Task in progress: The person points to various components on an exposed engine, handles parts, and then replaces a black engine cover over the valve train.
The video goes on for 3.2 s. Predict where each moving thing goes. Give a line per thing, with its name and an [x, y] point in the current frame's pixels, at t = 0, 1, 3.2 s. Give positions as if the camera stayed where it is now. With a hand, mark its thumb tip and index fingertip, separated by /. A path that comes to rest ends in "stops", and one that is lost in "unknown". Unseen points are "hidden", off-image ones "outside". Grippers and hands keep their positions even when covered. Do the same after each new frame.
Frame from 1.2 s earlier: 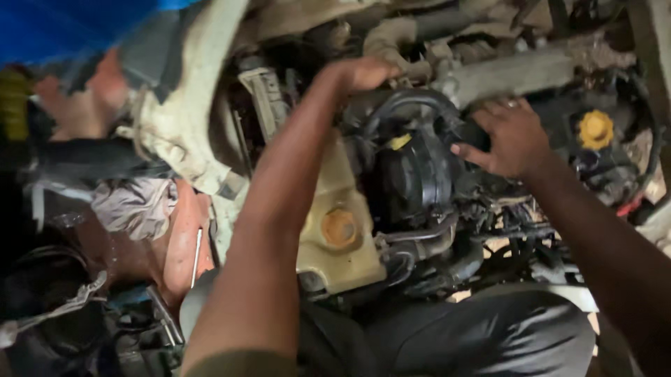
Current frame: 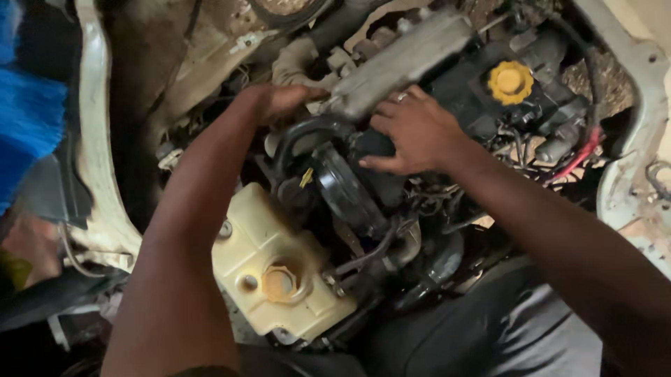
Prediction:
left hand: [328, 84]/[320, 91] [311, 116]/[323, 108] [290, 114]/[274, 100]
right hand: [369, 160]/[382, 118] [367, 165]/[383, 122] [464, 263]/[467, 261]

